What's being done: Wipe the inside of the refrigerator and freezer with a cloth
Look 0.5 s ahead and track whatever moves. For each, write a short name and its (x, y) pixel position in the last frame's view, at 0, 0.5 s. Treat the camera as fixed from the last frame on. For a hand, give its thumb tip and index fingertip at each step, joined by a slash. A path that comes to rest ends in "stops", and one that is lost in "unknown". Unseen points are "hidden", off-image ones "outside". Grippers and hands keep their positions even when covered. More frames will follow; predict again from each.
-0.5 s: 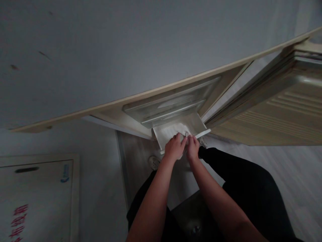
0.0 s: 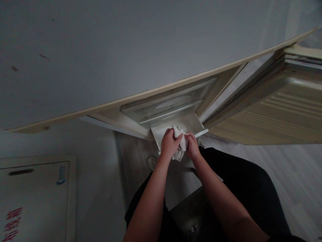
white cloth: (180, 143) (188, 144)
left hand: (181, 135)/(178, 134) (204, 155)/(208, 153)

